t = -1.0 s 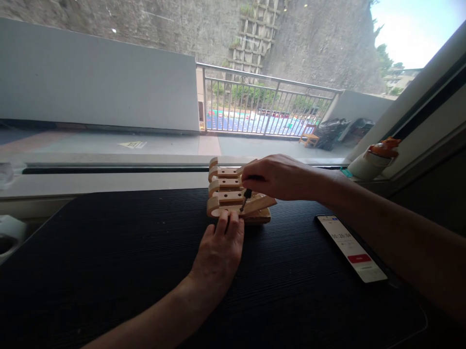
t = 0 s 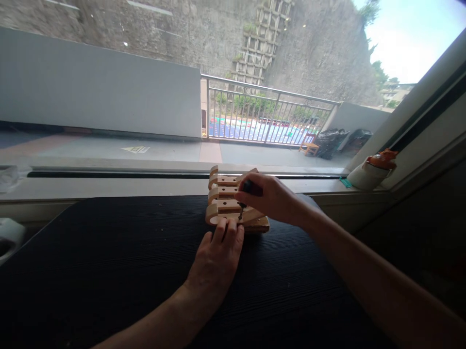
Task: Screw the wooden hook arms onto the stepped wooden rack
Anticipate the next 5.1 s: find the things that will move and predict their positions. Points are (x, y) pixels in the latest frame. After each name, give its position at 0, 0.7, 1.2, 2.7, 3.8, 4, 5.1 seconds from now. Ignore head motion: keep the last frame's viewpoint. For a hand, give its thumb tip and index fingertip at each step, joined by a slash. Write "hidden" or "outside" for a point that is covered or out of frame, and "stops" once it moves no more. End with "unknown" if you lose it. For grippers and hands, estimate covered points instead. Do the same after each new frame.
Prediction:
black-handled screwdriver: (244, 200) (251, 193) (251, 194) (248, 196) (251, 203) (251, 207) (253, 203)
right hand: (238, 193)/(245, 192) (249, 185)/(253, 191) (248, 185)/(252, 190) (243, 194)/(248, 199) (254, 209)/(251, 207) (256, 209)/(256, 211) (258, 206)/(253, 200)

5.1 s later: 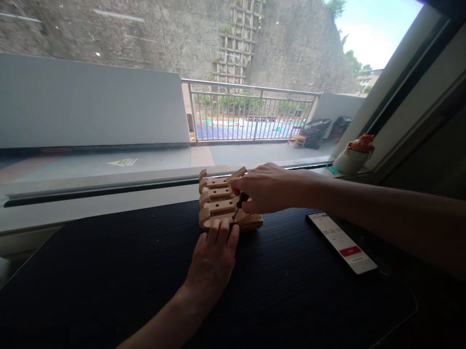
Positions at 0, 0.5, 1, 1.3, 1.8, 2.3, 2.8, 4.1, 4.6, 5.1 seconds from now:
right hand: (245, 205)/(241, 199) (240, 202)/(246, 204) (239, 201)/(243, 203) (236, 199)/(242, 198) (237, 199)/(242, 202) (240, 200)/(239, 200) (240, 199)/(242, 197) (237, 199)/(245, 199) (236, 202)/(242, 206) (243, 200)/(240, 198)

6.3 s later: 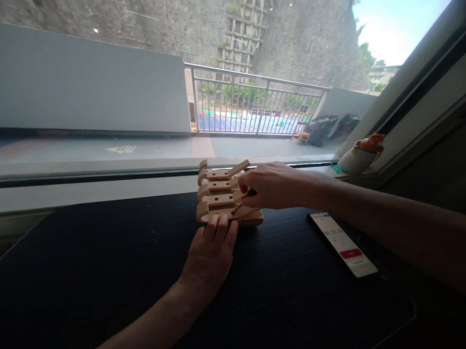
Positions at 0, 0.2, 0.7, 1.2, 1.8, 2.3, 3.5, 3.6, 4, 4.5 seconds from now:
black-handled screwdriver: (244, 201) (242, 197) (240, 201) (238, 200) (238, 200) (239, 200) (243, 202) (242, 202) (245, 214) (239, 212)
wooden rack with hook arms: (227, 195) (228, 194) (227, 195) (229, 194) (227, 195) (227, 196) (226, 196) (228, 196) (221, 204) (222, 204)
left hand: (230, 241)/(238, 221) (230, 241)/(237, 221) (230, 242)/(237, 221) (230, 242)/(237, 221) (229, 243)/(237, 221) (229, 242)/(238, 221) (223, 230)/(226, 214) (221, 225)/(225, 214) (230, 262)/(233, 238) (234, 261)/(238, 237)
right hand: (248, 199)/(250, 195) (252, 196)/(244, 196) (242, 196)/(247, 193) (244, 197)/(244, 199) (243, 200)/(246, 204) (245, 199)/(244, 196) (244, 199)/(252, 200) (245, 201)/(252, 201) (252, 221)/(250, 215) (242, 210)/(255, 213)

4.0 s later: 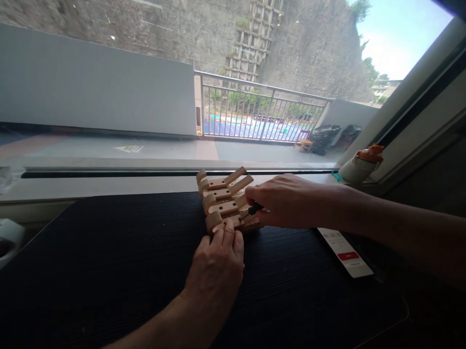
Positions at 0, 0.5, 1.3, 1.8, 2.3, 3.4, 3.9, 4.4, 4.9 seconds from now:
right hand: (259, 215)/(257, 211) (250, 206)/(261, 210) (251, 205)/(261, 208) (251, 207)/(257, 212) (256, 201)/(255, 203) (253, 203)/(264, 210) (253, 206)/(260, 213) (259, 209)/(259, 212) (258, 206)/(262, 209)

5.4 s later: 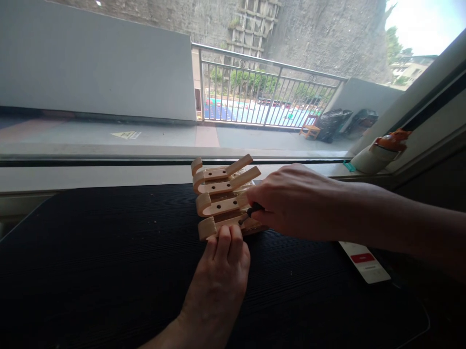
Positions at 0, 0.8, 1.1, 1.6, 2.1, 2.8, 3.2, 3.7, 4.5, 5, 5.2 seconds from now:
black-handled screwdriver: (252, 210) (255, 208) (253, 210) (279, 211) (272, 203) (271, 206) (280, 197) (262, 209) (252, 216) (254, 209) (252, 211)
wooden rack with hook arms: (229, 200) (230, 200) (229, 200) (235, 197) (235, 195) (233, 196) (239, 196) (233, 199) (229, 201) stops
left hand: (239, 262)/(243, 240) (238, 261)/(243, 241) (238, 260)/(244, 240) (247, 248)/(250, 229) (235, 228)/(236, 205) (232, 227)/(232, 204) (232, 226)/(239, 191) (216, 222)/(208, 207) (216, 232)/(218, 224) stops
right hand: (260, 210)/(271, 217) (258, 204)/(271, 207) (261, 211)/(269, 217) (292, 212)/(285, 213) (269, 210)/(264, 201) (269, 213)/(264, 205) (291, 207)/(277, 196) (275, 210)/(273, 215) (267, 217)/(262, 227) (267, 210)/(260, 210) (259, 209)/(266, 211)

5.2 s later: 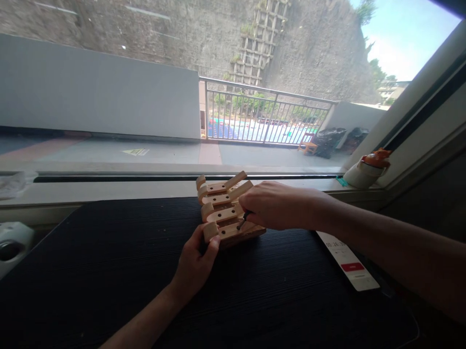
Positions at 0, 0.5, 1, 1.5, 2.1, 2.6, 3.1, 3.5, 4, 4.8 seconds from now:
black-handled screwdriver: (245, 217) (243, 225) (245, 236) (245, 238) (236, 244) (227, 245) (225, 242) (224, 240) (235, 241) (226, 244)
wooden rack with hook arms: (229, 211) (228, 215) (230, 227) stops
left hand: (218, 236)/(218, 230) (214, 239)/(217, 235) (211, 250)/(215, 248) (210, 251)/(216, 248) (220, 261)/(221, 248) (221, 261)/(220, 248) (221, 264)/(219, 251) (223, 261)/(220, 250) stops
right hand: (250, 215)/(256, 218) (255, 223)/(259, 229) (255, 233)/(258, 237) (259, 236)/(262, 244) (243, 245)/(248, 251) (235, 245)/(235, 255) unknown

